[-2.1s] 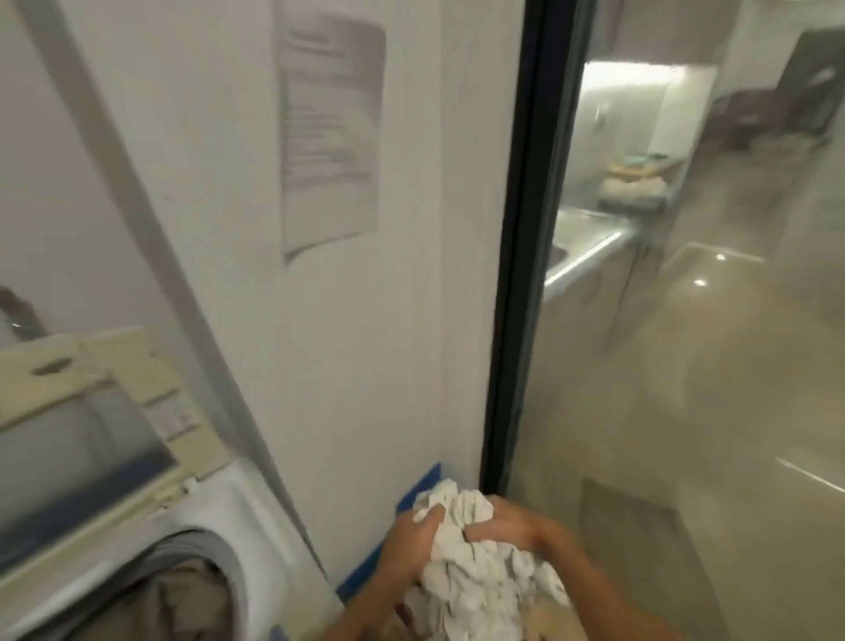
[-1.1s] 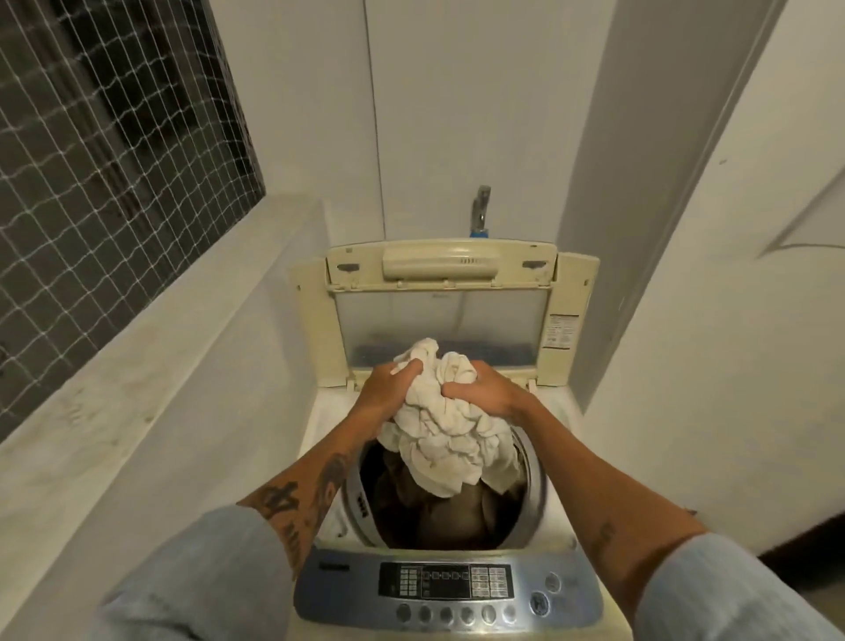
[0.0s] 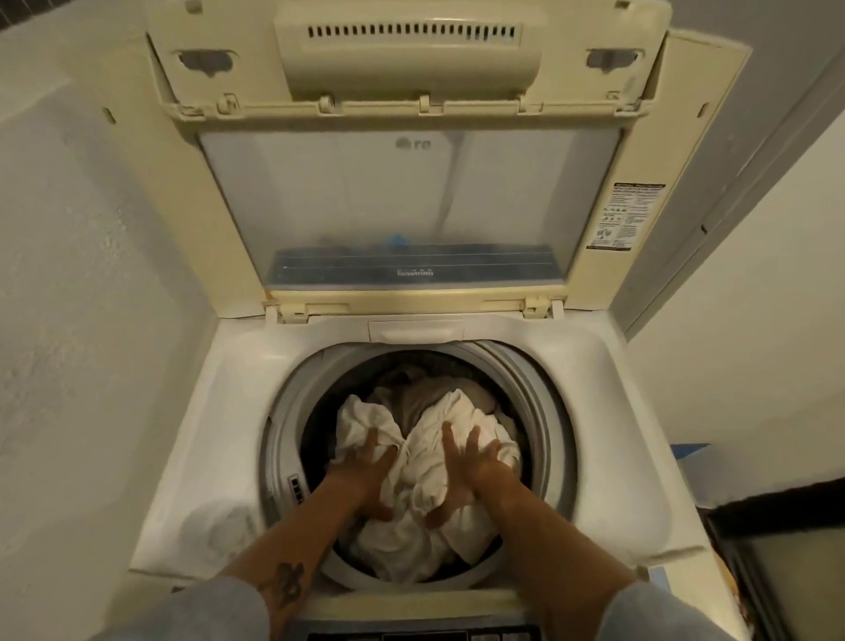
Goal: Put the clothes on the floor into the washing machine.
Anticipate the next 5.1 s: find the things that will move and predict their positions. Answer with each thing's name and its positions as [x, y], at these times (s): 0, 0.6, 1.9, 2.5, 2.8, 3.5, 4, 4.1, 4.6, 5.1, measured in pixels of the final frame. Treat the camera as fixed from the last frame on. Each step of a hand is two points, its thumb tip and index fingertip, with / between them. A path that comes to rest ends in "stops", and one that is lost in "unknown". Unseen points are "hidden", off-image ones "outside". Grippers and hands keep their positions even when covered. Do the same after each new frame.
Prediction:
large white garment: [420, 482] [455, 470] stops
small white cloth: hidden outside outside outside outside outside outside outside [441, 299] [462, 428]
left hand: [397, 515]/[397, 440] [569, 389]/[542, 388] outside outside outside outside outside outside [422, 155]/[429, 172] [452, 321]/[449, 306]
right hand: [427, 519]/[449, 422] [550, 430]/[587, 327] outside outside outside outside outside outside [507, 233]/[511, 145] [570, 329]/[573, 301]

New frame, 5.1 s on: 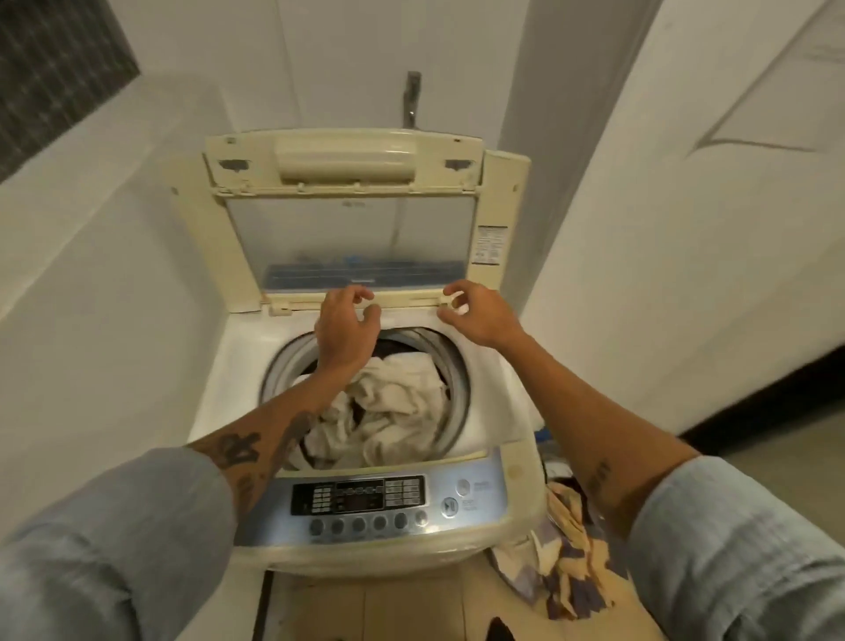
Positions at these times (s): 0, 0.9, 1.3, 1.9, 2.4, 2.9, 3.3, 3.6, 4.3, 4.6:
patterned sheet bunched with black garment: [561, 555] [561, 555] [561, 555] [548, 534] [554, 538] [595, 541] [662, 501] [688, 500] [709, 478] [803, 424]
left hand: [371, 306]/[370, 298] [628, 423]/[623, 418] [576, 457]/[567, 452] [543, 496]/[531, 466] [545, 497]/[539, 485] [597, 486]/[598, 481] [671, 445]/[678, 442] [684, 473]/[700, 417] [701, 434]/[709, 421] [700, 343]/[723, 335]
right hand: [437, 310]/[446, 295] [658, 472]/[660, 460] [607, 483]/[608, 474] [571, 510]/[578, 488] [587, 524]/[589, 518] [622, 498]/[633, 505] [684, 445]/[695, 452] [713, 450]/[714, 460] [778, 469]/[738, 413] [792, 342]/[738, 324]

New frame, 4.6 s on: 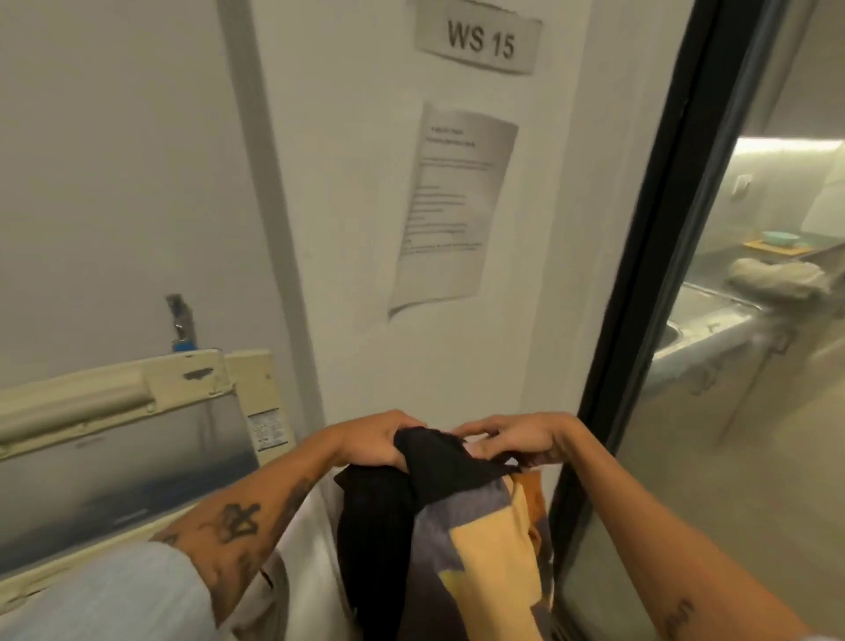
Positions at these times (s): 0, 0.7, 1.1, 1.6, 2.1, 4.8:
patterned sheet bunched with black garment: [442, 542] outside outside outside outside outside
left hand: [413, 475]/[436, 458] outside outside outside/[110, 639] outside outside/[129, 608]
right hand: [455, 456]/[443, 444] outside outside outside outside outside

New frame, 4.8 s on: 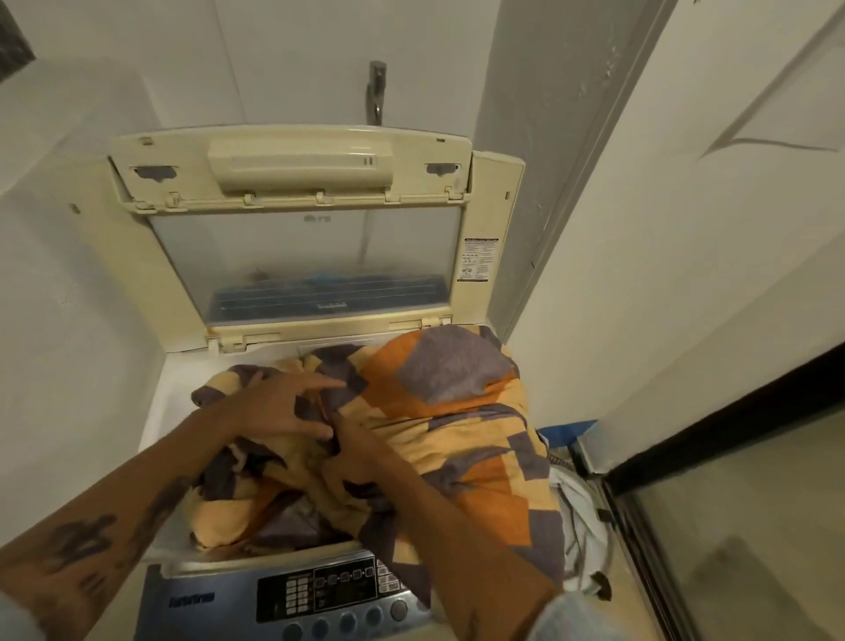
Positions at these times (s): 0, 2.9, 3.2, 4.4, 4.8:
patterned sheet bunched with black garment: [389, 449] [359, 438] [351, 430] [347, 449] [338, 441]
left hand: [333, 436]/[345, 388] [340, 432]/[328, 414] [264, 492]/[286, 410] [320, 453]/[304, 413] [308, 437]/[293, 395]
right hand: [323, 461]/[327, 413] [392, 432]/[394, 430] [430, 407]/[438, 356] [338, 425]/[388, 409] [352, 405]/[392, 384]

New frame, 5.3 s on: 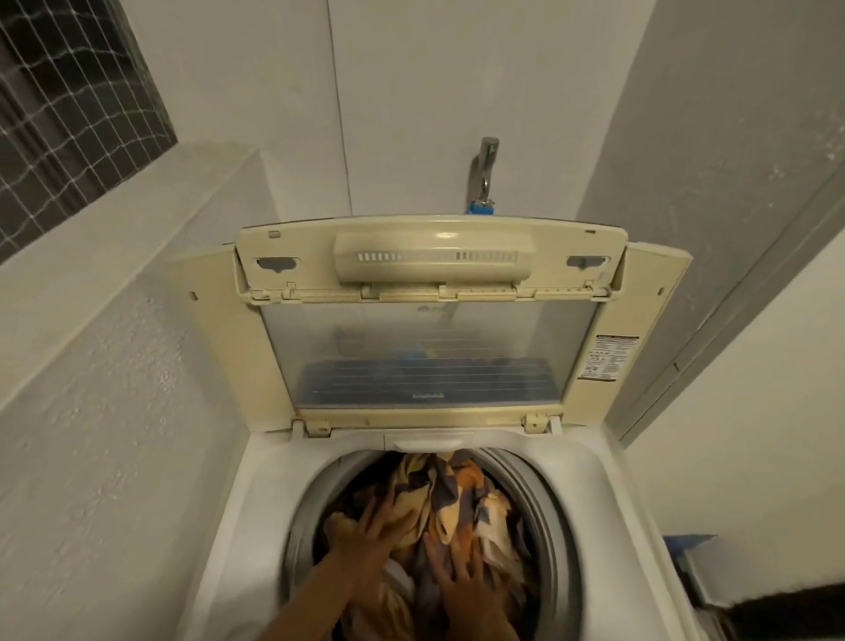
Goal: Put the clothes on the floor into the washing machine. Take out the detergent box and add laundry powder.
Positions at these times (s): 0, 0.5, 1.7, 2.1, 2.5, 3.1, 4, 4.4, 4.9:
patterned sheet bunched with black garment: [429, 542] [424, 527] [423, 612] stops
detergent drawer: [422, 441] [422, 441] [422, 441] [422, 441] [422, 443] [430, 472] stops
left hand: [403, 610]/[406, 517] [403, 576]/[417, 510] [391, 448]/[409, 450] [383, 442]/[397, 445] [377, 441]/[399, 441] [373, 473]/[407, 473] [387, 470]/[402, 467] stops
right hand: [432, 580]/[432, 542] [429, 526]/[448, 503] [442, 448]/[431, 448] [441, 456]/[437, 453] [443, 455]/[435, 446] [446, 502]/[437, 489] [447, 494]/[436, 482] stops

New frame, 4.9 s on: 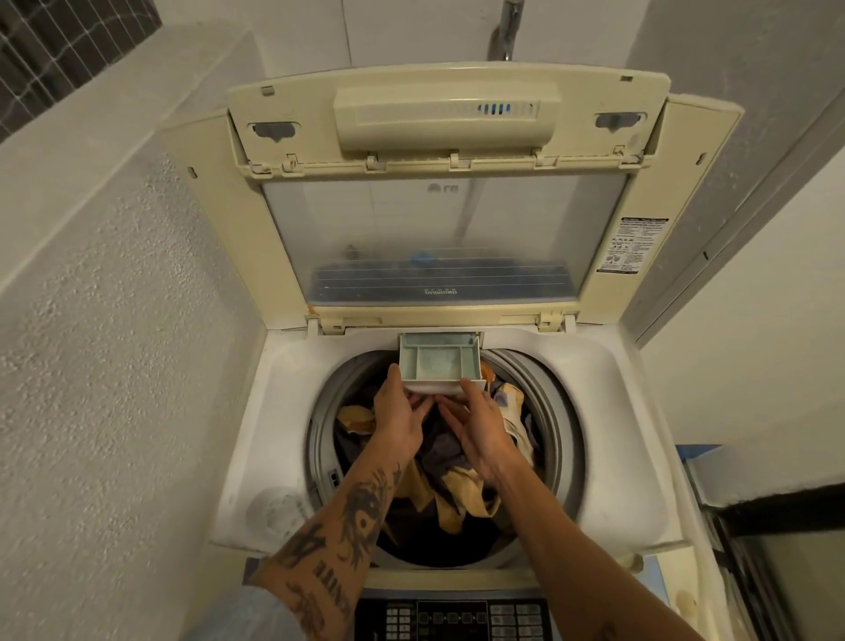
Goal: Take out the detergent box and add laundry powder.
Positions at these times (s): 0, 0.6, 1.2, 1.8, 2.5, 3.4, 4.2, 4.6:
detergent drawer: [440, 362] [430, 368] [286, 334] outside outside outside stops
left hand: [400, 367]/[414, 365] [388, 376]/[404, 372] [227, 360]/[272, 350] outside outside unknown
right hand: [461, 381]/[450, 378] [452, 381]/[442, 384] [328, 338]/[310, 349] outside outside unknown

